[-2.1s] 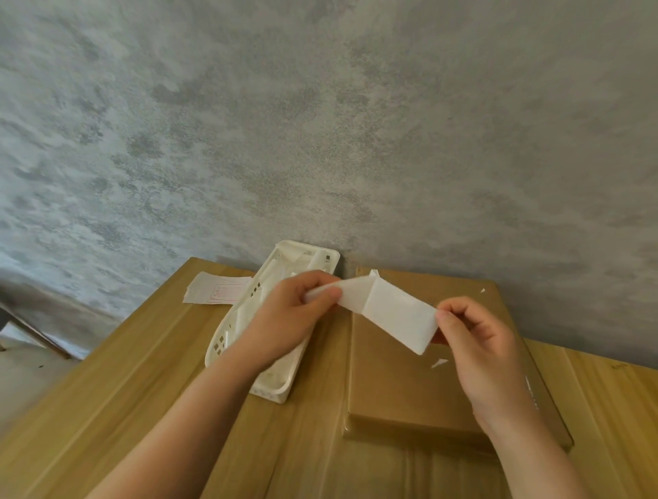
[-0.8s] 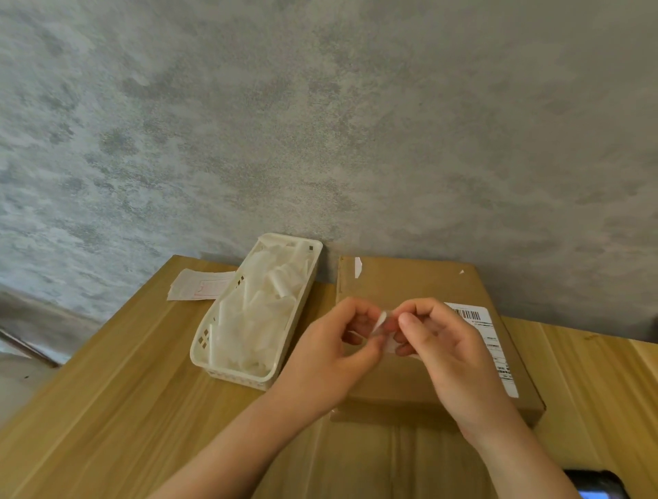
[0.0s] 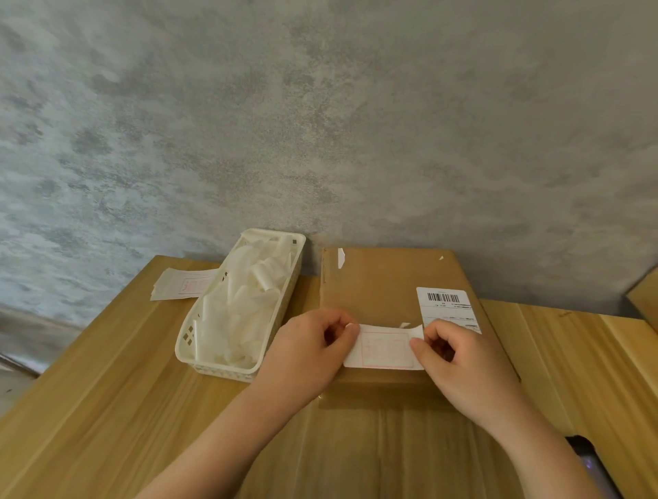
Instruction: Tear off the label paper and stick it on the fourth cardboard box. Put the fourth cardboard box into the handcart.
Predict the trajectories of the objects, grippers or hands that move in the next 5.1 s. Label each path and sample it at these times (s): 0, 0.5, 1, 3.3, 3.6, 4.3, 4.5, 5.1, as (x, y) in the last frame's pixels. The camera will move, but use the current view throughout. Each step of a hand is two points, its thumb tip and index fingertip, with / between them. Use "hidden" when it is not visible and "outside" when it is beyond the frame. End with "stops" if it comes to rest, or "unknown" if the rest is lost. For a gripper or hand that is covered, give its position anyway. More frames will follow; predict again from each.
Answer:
cardboard box with corner shipping label: (401, 318) (401, 318) (401, 318) hidden outside outside outside outside
white sticker with red stamp: (383, 348) (379, 355) (379, 356) hidden outside outside outside hidden
left hand: (357, 322)/(359, 336) (357, 330)/(347, 321) (349, 335)/(348, 334) unknown
right hand: (412, 340)/(428, 361) (407, 346)/(426, 364) (415, 360)/(413, 343) unknown

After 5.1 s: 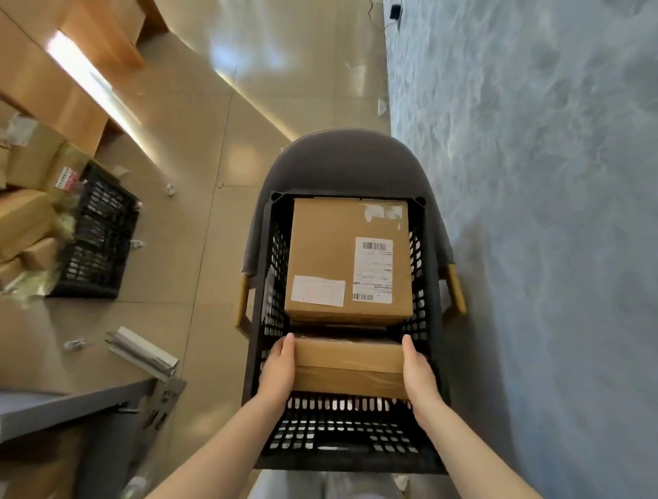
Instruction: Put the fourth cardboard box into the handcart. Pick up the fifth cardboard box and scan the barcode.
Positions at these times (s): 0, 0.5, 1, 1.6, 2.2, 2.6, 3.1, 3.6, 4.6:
cardboard box with corner shipping label: (347, 367) (350, 350) (348, 372) (350, 436) outside outside hidden hidden hidden
left hand: (287, 332)/(289, 335) (294, 319)/(289, 320) (323, 352)/(295, 331) (324, 404)/(305, 375) outside/(403, 472) outside unknown
right hand: (408, 335)/(406, 348) (395, 325)/(406, 334) (376, 361)/(402, 337) (380, 412)/(406, 382) outside outside unknown

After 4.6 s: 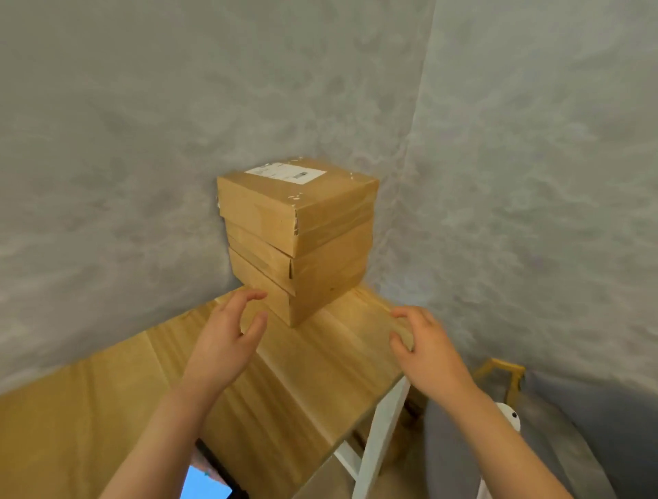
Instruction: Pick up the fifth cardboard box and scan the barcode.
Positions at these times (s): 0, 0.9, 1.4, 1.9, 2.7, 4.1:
cardboard box with slanted shipping label: (298, 201) (296, 206) (109, 309) outside outside outside
black handheld barcode scanner: (209, 479) (209, 479) (209, 479) (209, 479) (195, 483) (51, 429)
left hand: (266, 310)/(268, 293) (248, 223)/(235, 215) outside outside outside outside
right hand: (390, 331)/(390, 310) (352, 176)/(351, 178) (207, 278)/(208, 270) (64, 443)/(85, 435) outside/(200, 432) outside/(66, 419)

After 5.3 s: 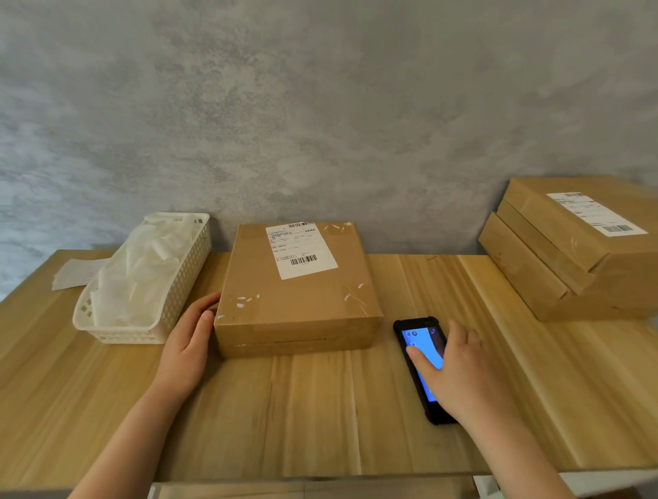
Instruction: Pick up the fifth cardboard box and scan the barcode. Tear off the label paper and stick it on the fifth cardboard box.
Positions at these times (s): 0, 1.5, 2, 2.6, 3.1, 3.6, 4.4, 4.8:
black handheld barcode scanner: (432, 368) hidden hidden hidden (367, 309) stops
white sticker with red stamp: hidden (95, 269) (95, 269) (86, 268) (182, 263) (270, 276) (277, 278) (281, 267)
left hand: (212, 307)/(226, 293) (95, 280)/(103, 265) (91, 285)/(94, 284) (66, 268)/(69, 261) (155, 265)/(164, 262) (215, 267)/(219, 254) (238, 266)/(240, 274) (239, 276)/(241, 277)
right hand: (409, 344)/(451, 321) (166, 263)/(171, 248) (167, 264)/(171, 250) (173, 254)/(171, 244) (193, 248)/(192, 272) (289, 262)/(279, 267) (296, 267)/(286, 268) (303, 264)/(293, 260)

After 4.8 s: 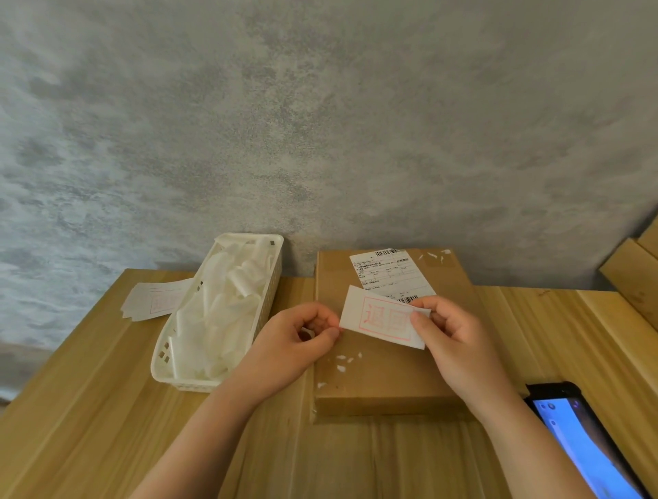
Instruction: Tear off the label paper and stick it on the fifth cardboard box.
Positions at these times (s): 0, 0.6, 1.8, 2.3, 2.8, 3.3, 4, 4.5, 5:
white sticker with red stamp: (385, 317) (379, 317) (380, 286) (396, 277) (407, 272) (417, 270) (402, 308) (423, 354) (418, 368)
translucent sticker backing paper: hidden hidden (327, 291) (232, 239) (248, 254) hidden hidden hidden hidden
left hand: (337, 329)/(341, 331) (339, 327)/(342, 330) (299, 306)/(298, 313) (206, 237)/(210, 245) (233, 241)/(226, 247) (294, 248)/(300, 253) (370, 298)/(388, 288) (392, 337)/(377, 354) (393, 354)/(388, 341)
right hand: (413, 314)/(402, 310) (405, 310)/(413, 291) (408, 287)/(401, 294) (425, 277)/(418, 279) (430, 273)/(422, 277) (435, 269)/(428, 274) (435, 302)/(443, 292) (459, 349)/(472, 373) (450, 358)/(467, 376)

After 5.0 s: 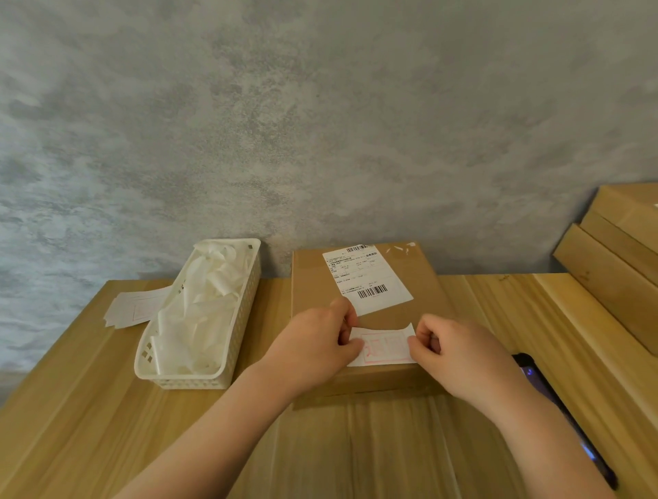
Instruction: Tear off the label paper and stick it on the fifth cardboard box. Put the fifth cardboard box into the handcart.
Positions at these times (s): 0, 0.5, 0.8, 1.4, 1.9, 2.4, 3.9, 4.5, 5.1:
cardboard box with slanted shipping label: (370, 317) (370, 317) (370, 317) (377, 317) (291, 280) outside outside outside outside
white sticker with red stamp: (382, 346) (387, 348) (385, 347) (386, 352) (284, 368) outside outside outside hidden
left hand: (361, 336)/(355, 324) (360, 342)/(360, 341) (343, 348)/(348, 325) (291, 316)/(298, 304) (151, 300)/(193, 295) outside outside outside outside
right hand: (411, 335)/(426, 350) (420, 344)/(413, 335) (434, 341)/(424, 319) (466, 313)/(439, 317) (386, 280)/(345, 297) outside outside outside outside

